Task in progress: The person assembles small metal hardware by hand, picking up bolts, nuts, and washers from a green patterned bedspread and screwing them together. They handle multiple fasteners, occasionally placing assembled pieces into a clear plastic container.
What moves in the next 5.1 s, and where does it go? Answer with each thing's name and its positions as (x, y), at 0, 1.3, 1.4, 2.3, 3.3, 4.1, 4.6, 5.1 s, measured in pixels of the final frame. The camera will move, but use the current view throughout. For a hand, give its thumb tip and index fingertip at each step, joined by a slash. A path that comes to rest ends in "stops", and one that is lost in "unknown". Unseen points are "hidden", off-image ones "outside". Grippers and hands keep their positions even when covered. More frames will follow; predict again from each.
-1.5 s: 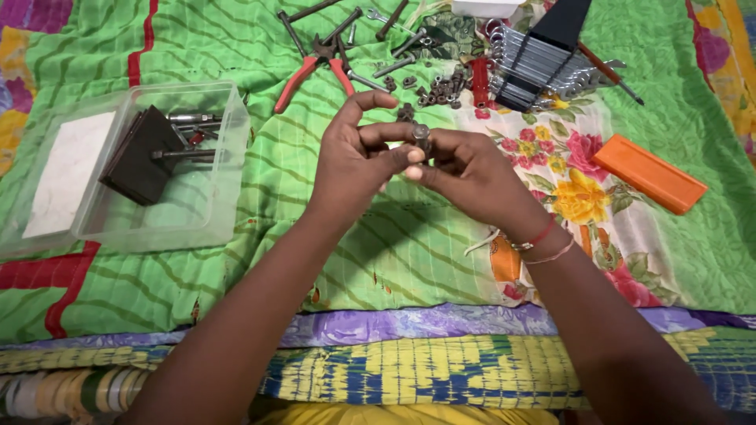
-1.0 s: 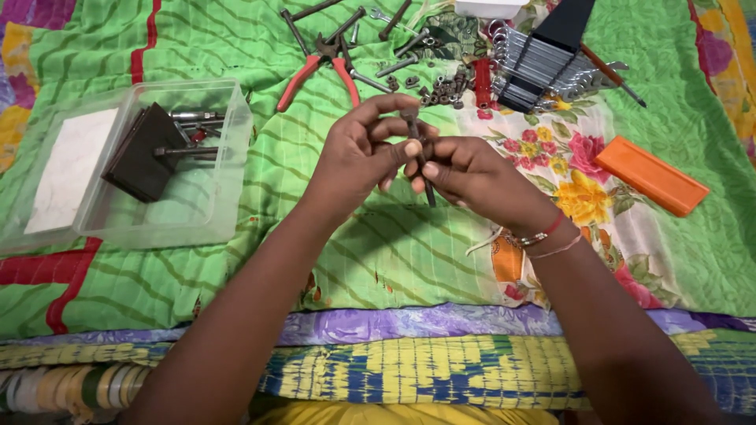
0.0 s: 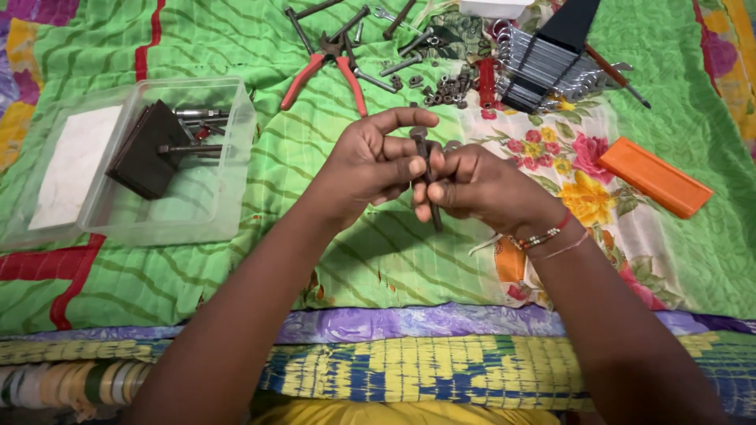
long dark bolt: (428, 178) (409, 142) (416, 146) (411, 141) (426, 185) (411, 145) (424, 162) (407, 144)
left hand: (421, 164)/(431, 122) (408, 139)/(382, 124) (409, 140)/(390, 122) (410, 142)/(398, 123) (407, 181)/(437, 135) (415, 137)/(395, 127) (411, 143)/(432, 118) (406, 140)/(398, 122)
right hand: (428, 194)/(418, 197) (417, 149)/(422, 167) (420, 151)/(417, 176) (410, 158)/(421, 167) (441, 182)/(451, 218) (417, 165)/(422, 161) (434, 154)/(438, 188) (413, 151)/(423, 167)

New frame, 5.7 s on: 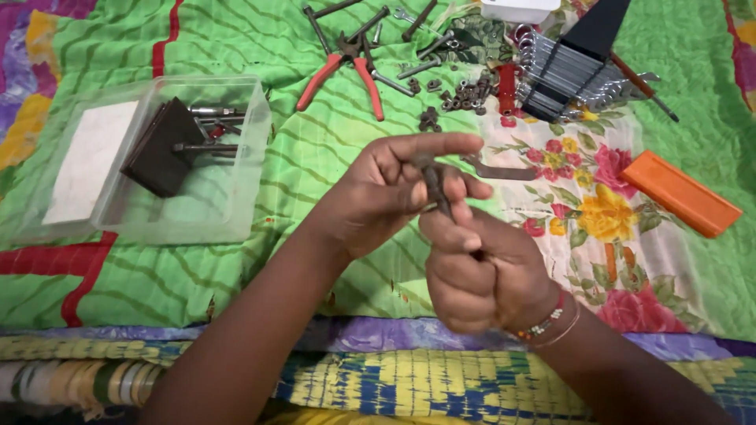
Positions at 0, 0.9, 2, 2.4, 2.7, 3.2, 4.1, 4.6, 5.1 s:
long dark bolt: (442, 201) (445, 161) (428, 155) (413, 143) (410, 132) (426, 123) (427, 119) (421, 121) (422, 125)
dark hex nut: hidden hidden hidden hidden (459, 149) (477, 138) (486, 135) (479, 140) (454, 161)
left hand: (429, 195)/(471, 151) (437, 154)/(467, 124) (424, 144)/(435, 124) (384, 119)/(382, 118) (372, 110)/(374, 111) (365, 101)/(389, 85) (356, 102)/(392, 93) (347, 100)/(384, 96) (353, 104)/(385, 104)
right hand: (462, 201)/(479, 243) (462, 161)/(470, 200) (432, 161)/(432, 190) (462, 166)/(449, 141) (461, 156)/(470, 129) (477, 146)/(489, 120) (484, 141)/(482, 124) (477, 148)/(481, 127) (485, 132)/(475, 156)

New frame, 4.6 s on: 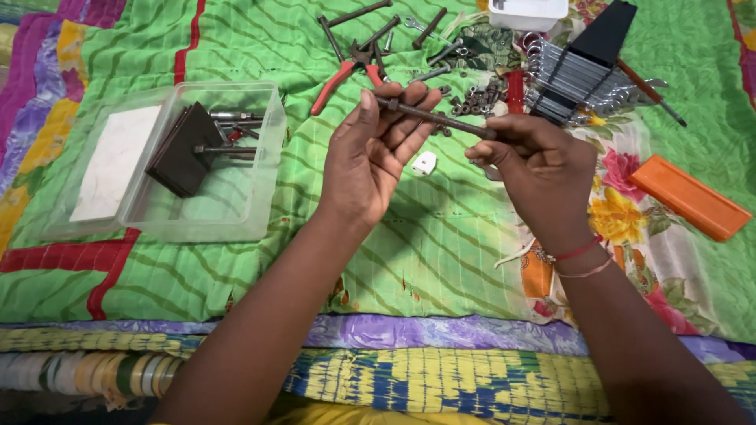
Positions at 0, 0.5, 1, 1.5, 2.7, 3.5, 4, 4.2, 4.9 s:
long dark bolt: (432, 117) (433, 121) (405, 148) (383, 168) (382, 163) (373, 167) (376, 169) (381, 167) (416, 182)
dark hex nut: (489, 135) (465, 156) (441, 177) (418, 197) hidden (409, 200) (417, 199) (422, 201) (439, 206)
left hand: (360, 97)/(396, 93) (366, 101)/(397, 101) (344, 99)/(371, 112) (328, 102)/(349, 129) (312, 100)/(344, 117) (308, 91)/(331, 132) (308, 87)/(330, 134) (313, 86)/(329, 134) (388, 135)/(404, 154)
right hand: (487, 143)/(491, 123) (496, 127)/(485, 151) (442, 167)/(431, 199) (399, 211)/(411, 187) (422, 205)/(407, 189) (404, 207)/(413, 187) (404, 207)/(415, 189) (409, 200)/(419, 195) (416, 208)/(436, 204)

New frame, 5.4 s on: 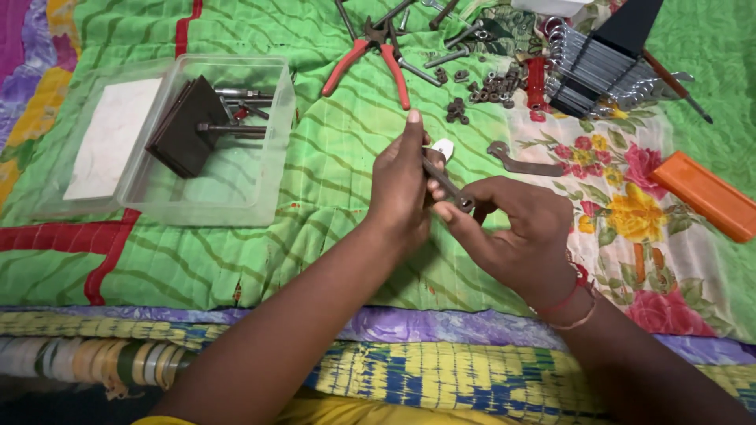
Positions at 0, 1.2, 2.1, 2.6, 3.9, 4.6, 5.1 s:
long dark bolt: (439, 177) (408, 139) (393, 125) (396, 122) (430, 119) stops
dark hex nut: (467, 205) (440, 189) hidden hidden hidden hidden hidden
dark hex nut: hidden hidden hidden (469, 102) (491, 146) stops
left hand: (410, 117)/(428, 146) (420, 117)/(409, 99) (372, 89)/(389, 88) (368, 88)/(379, 94) (386, 87)/(392, 91) (396, 88)/(402, 90) (392, 88)/(398, 88)
right hand: (443, 203)/(460, 198) (421, 201)/(438, 176) (482, 105)/(480, 86) (473, 115)/(472, 95) (489, 158)/(499, 131) (536, 125)/(506, 140) (494, 179)/(512, 151)

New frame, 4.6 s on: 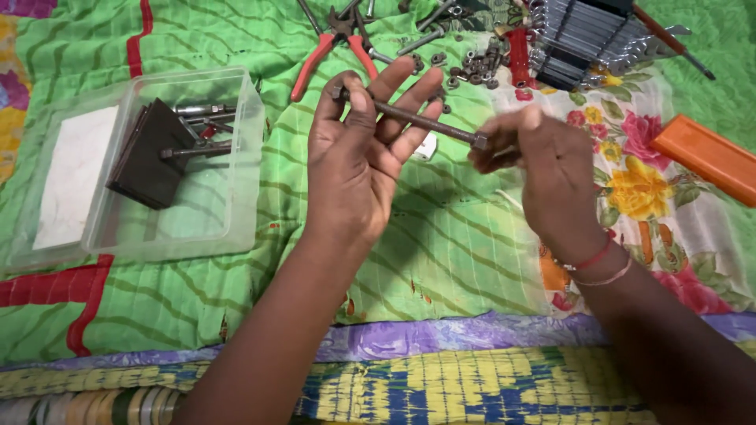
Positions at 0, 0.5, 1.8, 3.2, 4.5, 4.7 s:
long dark bolt: (409, 117) (408, 119) (398, 130) (403, 136) (410, 165) (407, 166)
dark hex nut: (480, 142) (473, 140) (454, 148) (454, 156) (439, 200) (433, 200)
left hand: (357, 92)/(366, 92) (352, 92)/(361, 91) (352, 100)/(363, 107) (360, 104)/(369, 111) (390, 121)/(395, 124) (391, 123)/(397, 127)
right hand: (521, 113)/(490, 131) (479, 184)/(497, 145) (442, 198)/(461, 142) (466, 139)/(457, 127) (432, 186)/(421, 135) (426, 208)/(426, 132)

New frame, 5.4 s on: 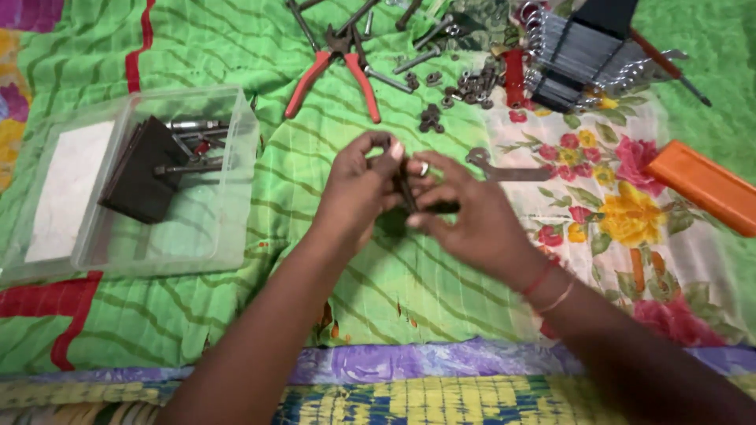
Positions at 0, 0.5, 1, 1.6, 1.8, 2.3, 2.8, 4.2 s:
long dark bolt: (404, 185) (284, 111) (384, 161) (388, 165) stops
dark hex nut: (413, 215) (335, 112) (423, 176) (425, 177) (426, 179) (424, 185) (425, 184) (423, 178)
left hand: (396, 144)/(402, 148) (229, 94)/(256, 92) (345, 137)/(361, 141) (348, 140)/(363, 146) (350, 139)/(364, 145) (357, 138)/(366, 145) (360, 139)/(368, 144) (353, 138)/(363, 144)
right hand: (406, 223)/(413, 154) (439, 171)/(445, 136) (428, 189)/(436, 165) (432, 177)/(438, 175) (420, 188)/(436, 174) (420, 186)/(440, 192) (420, 189)/(444, 195) (415, 192)/(429, 156)

